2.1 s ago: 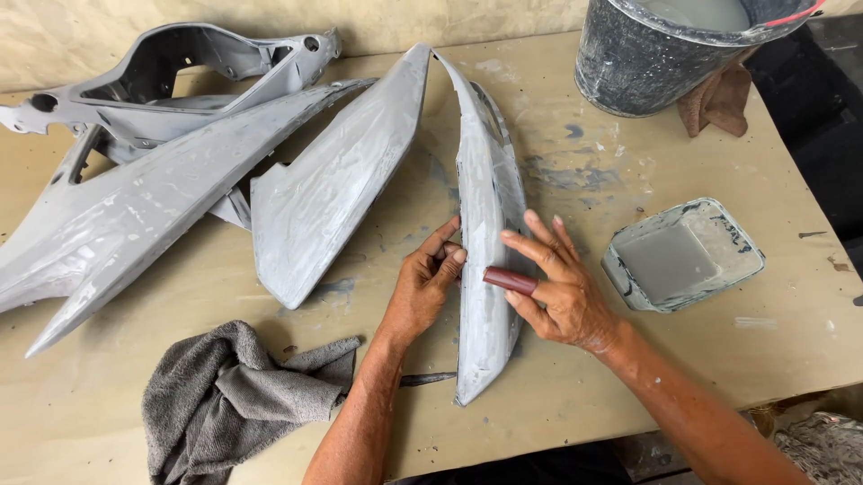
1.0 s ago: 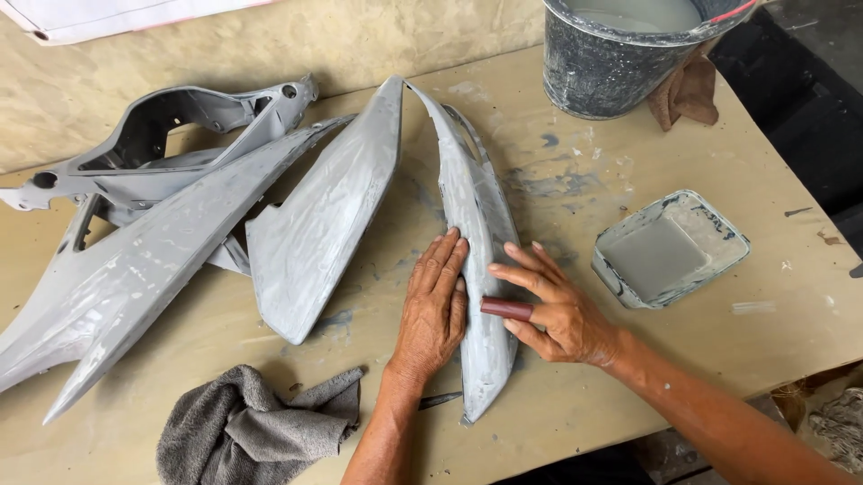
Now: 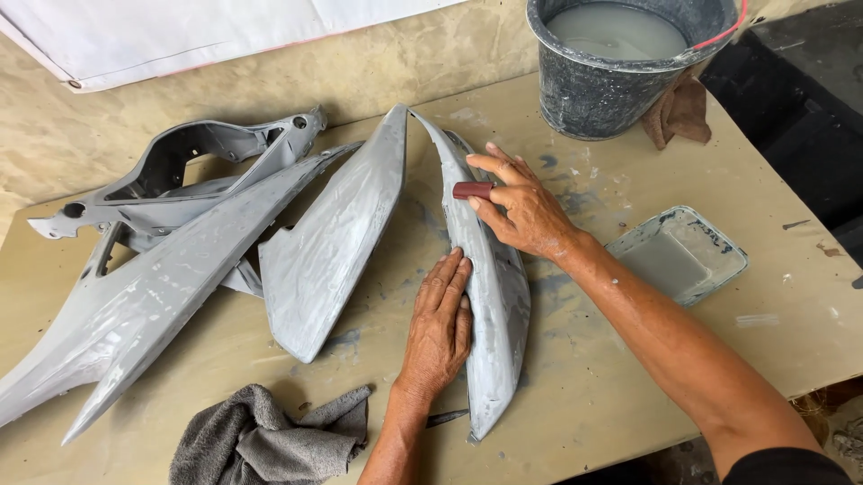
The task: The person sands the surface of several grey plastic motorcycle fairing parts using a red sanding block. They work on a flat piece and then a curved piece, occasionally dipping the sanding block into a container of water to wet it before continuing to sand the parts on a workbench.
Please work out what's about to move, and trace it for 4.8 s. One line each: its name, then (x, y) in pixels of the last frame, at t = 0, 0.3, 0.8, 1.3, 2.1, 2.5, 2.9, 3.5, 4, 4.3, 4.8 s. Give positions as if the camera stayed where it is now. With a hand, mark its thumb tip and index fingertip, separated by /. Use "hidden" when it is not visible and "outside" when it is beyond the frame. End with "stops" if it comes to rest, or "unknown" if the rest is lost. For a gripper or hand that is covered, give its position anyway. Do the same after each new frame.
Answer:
red sanding block: (473, 190) (487, 231) (465, 211) (456, 174) (460, 152) (463, 159) (467, 172) (487, 242) (504, 293) (498, 275) (510, 329)
grey V-shaped two-winged fairing: (491, 263) (490, 264) (487, 264) (485, 261) (485, 260) (486, 260) (487, 259) (482, 262) (484, 258) stops
left hand: (466, 300)/(472, 259) (468, 298)/(475, 257) (467, 300)/(474, 258) (468, 301)/(470, 261) (468, 302)/(470, 261) (469, 303)/(471, 261) (469, 301)/(470, 260) (470, 299)/(454, 255) (468, 295)/(459, 250) (465, 290)/(460, 248) (465, 295)/(465, 254)
right hand: (474, 197)/(472, 201) (488, 243)/(497, 251) (469, 221)/(482, 227) (463, 187)/(471, 195) (469, 164)/(458, 166) (469, 168)/(460, 170) (473, 182)/(462, 185) (488, 254)/(482, 256) (504, 281)/(497, 279) (510, 292)/(502, 287) (508, 329)/(500, 320)

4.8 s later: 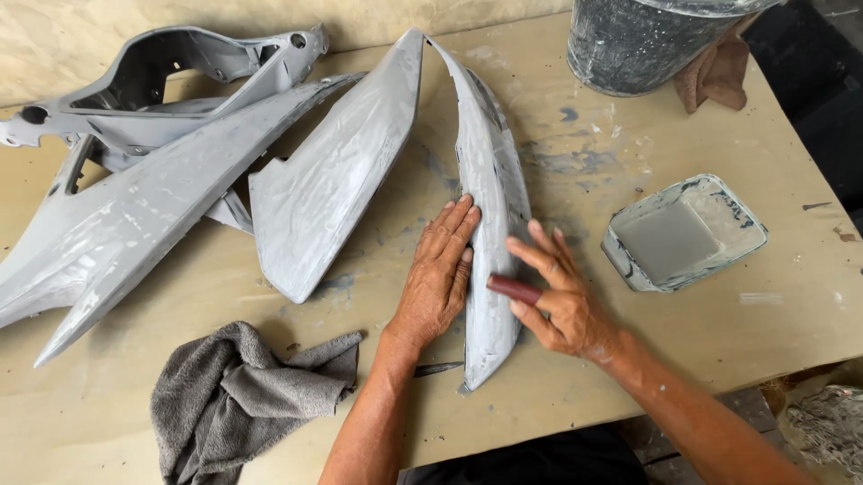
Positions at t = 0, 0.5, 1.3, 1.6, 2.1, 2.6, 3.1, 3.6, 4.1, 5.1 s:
red sanding block: (514, 288) (506, 319) (493, 326) (485, 345) (496, 331) (512, 313) (515, 280) (519, 257) (519, 235) (511, 162)
grey V-shaped two-winged fairing: (494, 206) (494, 211) (486, 212) (483, 211) (486, 211) (489, 213) (496, 218) (500, 216) (506, 216) (510, 222)
left hand: (473, 249)/(477, 206) (470, 252)/(480, 209) (468, 252)/(477, 210) (468, 252)/(475, 210) (470, 255)/(477, 212) (485, 263)/(475, 212) (486, 263)/(478, 210) stops
right hand: (513, 288)/(504, 278) (503, 331)/(493, 315) (492, 339)/(487, 325) (486, 353)/(498, 350) (498, 342)/(495, 330) (508, 327)/(503, 310) (512, 295)/(509, 282) (519, 271)/(518, 261) (518, 246)/(515, 243) (512, 172)/(497, 167)

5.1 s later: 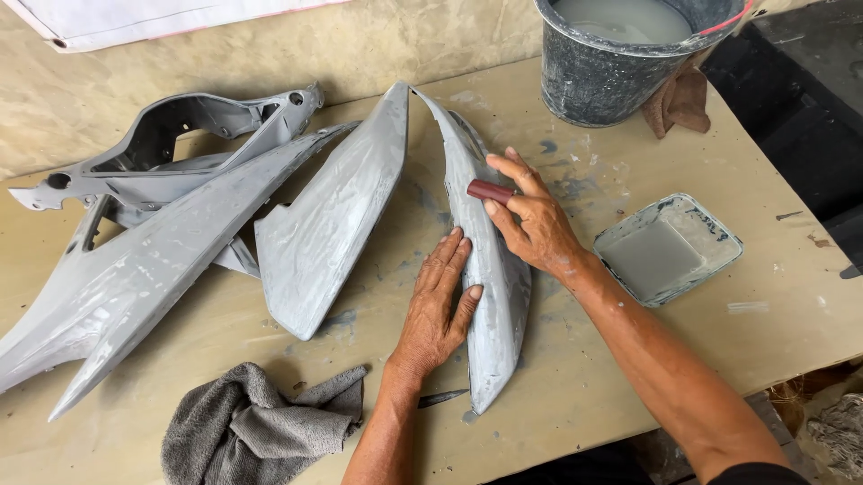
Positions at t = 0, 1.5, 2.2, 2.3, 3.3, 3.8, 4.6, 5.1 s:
red sanding block: (491, 191) (591, 229) hidden hidden (643, 209) (494, 279) (484, 367) (494, 383)
grey V-shaped two-winged fairing: (488, 242) (501, 246) (534, 241) (534, 241) (534, 241) (475, 231) (466, 229) (466, 229)
left hand: (481, 288)/(471, 240) (501, 290)/(496, 246) (683, 300)/(646, 290) (672, 287)/(640, 267) (581, 250)/(577, 232) (453, 254)/(443, 228) stops
right hand: (492, 200)/(480, 197) (592, 242)/(586, 244) (674, 237)/(672, 249) (674, 241)/(672, 251) (647, 223)/(642, 222) (497, 290)/(495, 282) (488, 378)/(472, 364) (498, 393)/(488, 381)

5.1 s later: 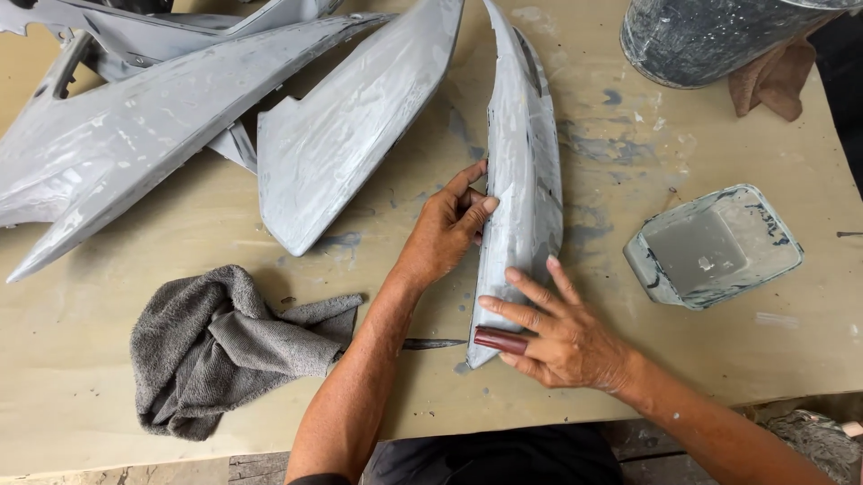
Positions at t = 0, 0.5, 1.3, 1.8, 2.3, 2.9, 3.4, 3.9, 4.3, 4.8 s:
red sanding block: (500, 341) (509, 320) (499, 348) (492, 357) (503, 349) (518, 337) (503, 358) (494, 366) (488, 369) (490, 352)
right hand: (504, 352)/(494, 338) (511, 331)/(500, 314) (504, 360)/(489, 342) (495, 363)/(484, 349) (507, 361)/(495, 339) (522, 350)/(513, 337) (510, 375)/(502, 355) (500, 382)/(490, 372) (495, 381)/(475, 352) (494, 366)/(478, 348)

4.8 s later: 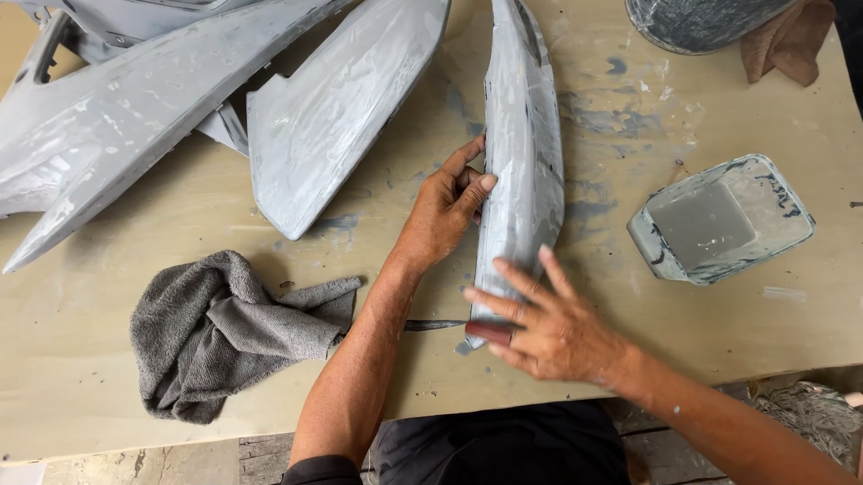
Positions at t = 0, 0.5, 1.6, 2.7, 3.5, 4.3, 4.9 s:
red sanding block: (488, 331) (487, 331) (502, 318) (521, 302) (519, 328) (530, 283) (528, 306)
right hand: (493, 346)/(477, 328) (492, 345)/(480, 329) (505, 329)/(495, 312) (522, 313)/(516, 303) (524, 343)/(516, 329) (530, 296)/(521, 283) (527, 317)/(520, 305)

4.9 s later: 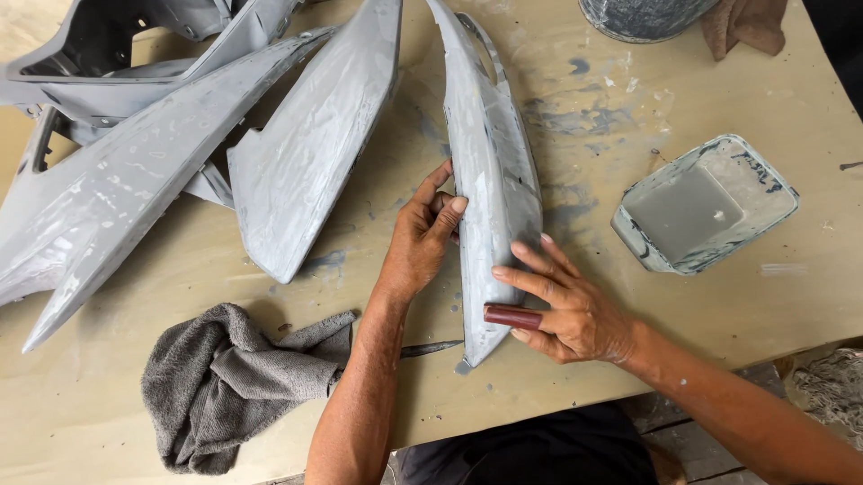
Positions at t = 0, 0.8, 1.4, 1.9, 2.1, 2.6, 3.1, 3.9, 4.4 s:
red sanding block: (512, 317) (510, 263) (508, 284) (498, 235) (501, 212) (486, 229) (499, 164) (458, 244) (482, 197)
grey V-shaped two-winged fairing: (492, 175) (490, 178) (496, 175) (493, 174) (484, 182) (491, 184) (487, 208) (486, 189) (493, 180)
left hand: (459, 202)/(451, 166) (464, 204)/(449, 167) (464, 204)/(452, 164) (458, 205)/(454, 162) (453, 211)/(454, 171) (450, 225)/(465, 184) (502, 265)/(447, 208) (475, 304)/(423, 220) (487, 288)/(453, 207)
right hand: (512, 329)/(506, 317) (509, 276)/(504, 264) (507, 300)/(500, 288) (500, 252)/(486, 232) (503, 228)/(496, 211) (489, 242)/(484, 226) (495, 183)/(496, 175) (463, 263)/(457, 247) (487, 218)/(477, 203)

